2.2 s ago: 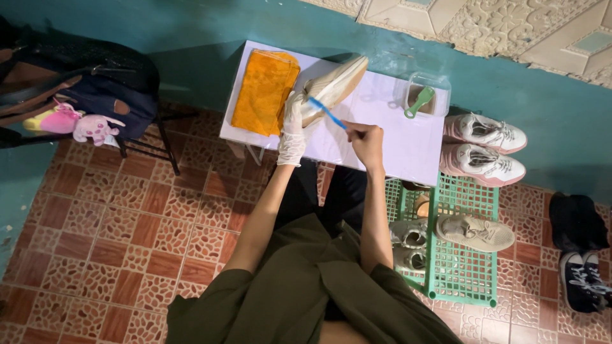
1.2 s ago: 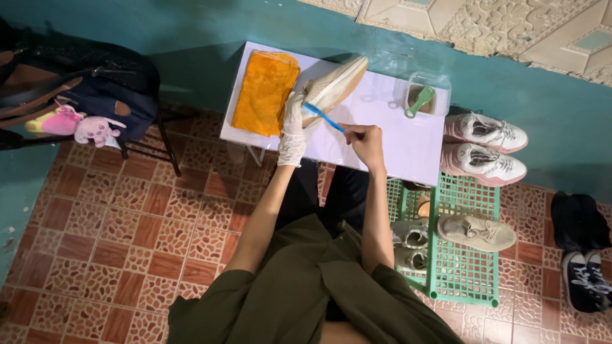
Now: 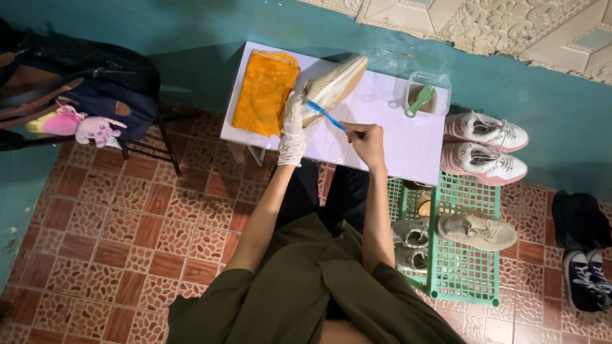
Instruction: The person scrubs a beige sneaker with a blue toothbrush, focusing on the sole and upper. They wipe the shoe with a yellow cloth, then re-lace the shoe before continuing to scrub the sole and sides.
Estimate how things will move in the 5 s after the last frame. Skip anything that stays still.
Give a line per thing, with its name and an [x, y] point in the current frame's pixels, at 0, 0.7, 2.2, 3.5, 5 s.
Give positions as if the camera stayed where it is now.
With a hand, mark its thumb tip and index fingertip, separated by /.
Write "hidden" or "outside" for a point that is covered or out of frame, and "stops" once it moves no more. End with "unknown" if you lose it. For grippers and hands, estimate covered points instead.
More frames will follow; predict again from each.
blue toothbrush: [328, 116] [334, 110] [349, 98] [352, 96] [346, 96]
right hand: [351, 130]/[343, 121] [355, 129]/[347, 119] [362, 121]/[356, 116] [363, 122]/[357, 112] [361, 118]/[357, 106]

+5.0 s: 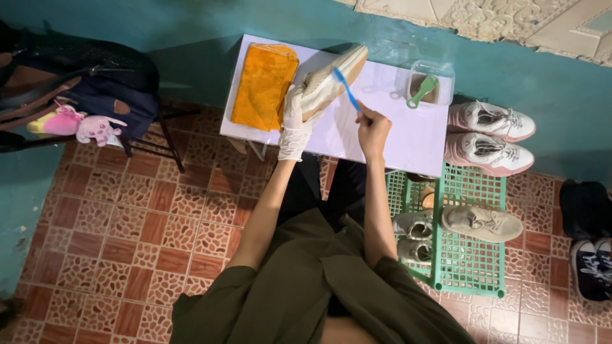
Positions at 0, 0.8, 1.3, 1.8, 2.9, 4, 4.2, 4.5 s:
beige sneaker: [330, 81] [331, 83] [331, 83] [341, 97] [341, 92] [341, 92] [339, 88] [336, 88]
blue toothbrush: [348, 91] [361, 72] [361, 73] [359, 89] [381, 85] [355, 100] [365, 94] [347, 99]
left hand: [325, 110]/[302, 86] [326, 109]/[304, 88] [328, 109]/[303, 88] [328, 119]/[315, 99] [333, 115]/[311, 89] [331, 115]/[309, 88] [327, 109]/[307, 86] [324, 108]/[305, 85]
right hand: [364, 113]/[359, 101] [378, 96]/[372, 84] [376, 97]/[371, 85] [380, 111]/[373, 102] [388, 110]/[386, 97] [374, 121]/[371, 112] [375, 119]/[373, 108] [362, 119]/[360, 108]

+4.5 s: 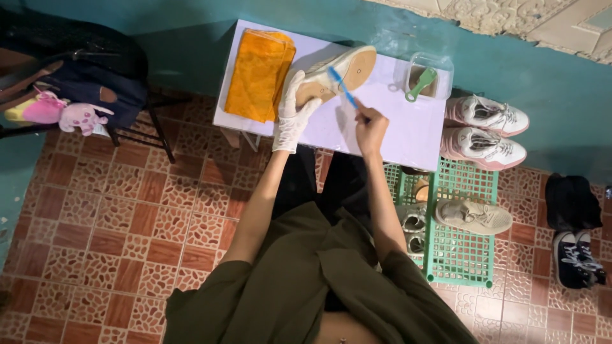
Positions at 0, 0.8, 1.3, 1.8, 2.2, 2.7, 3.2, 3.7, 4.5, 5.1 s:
blue toothbrush: [344, 89] [336, 90] [336, 89] [343, 90] [338, 94] [338, 85] [340, 76] [348, 66] [336, 88] [342, 94]
right hand: [359, 110]/[357, 98] [349, 111]/[347, 101] [346, 114]/[345, 103] [356, 117]/[353, 102] [352, 118]/[349, 104] [355, 110]/[349, 95] [354, 103]/[349, 90] [362, 94]/[357, 80] [349, 111]/[345, 101] [348, 121]/[346, 109]

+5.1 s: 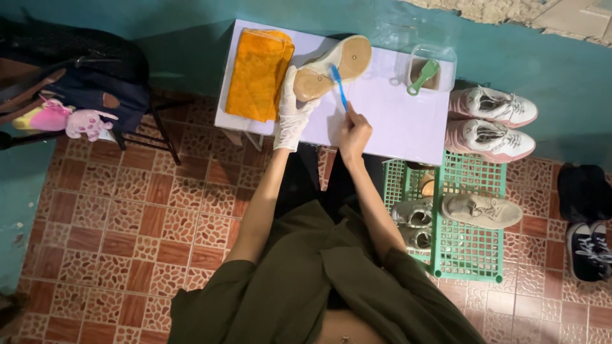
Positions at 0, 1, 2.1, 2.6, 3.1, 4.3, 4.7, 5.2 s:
blue toothbrush: [340, 88] [339, 99] [345, 97] [353, 89] [357, 85] [378, 69] [376, 78] [374, 84]
left hand: [320, 98]/[292, 65] [319, 99]/[288, 66] [316, 90]/[287, 70] [312, 88]/[286, 72] [310, 89]/[284, 73] [312, 92]/[286, 75] [316, 95]/[289, 73] [326, 105]/[293, 68]
right hand: [347, 115]/[345, 103] [354, 127]/[349, 114] [359, 125]/[355, 113] [362, 116]/[362, 103] [365, 112]/[363, 100] [381, 92]/[378, 83] [379, 102]/[377, 92] [375, 107]/[374, 98]

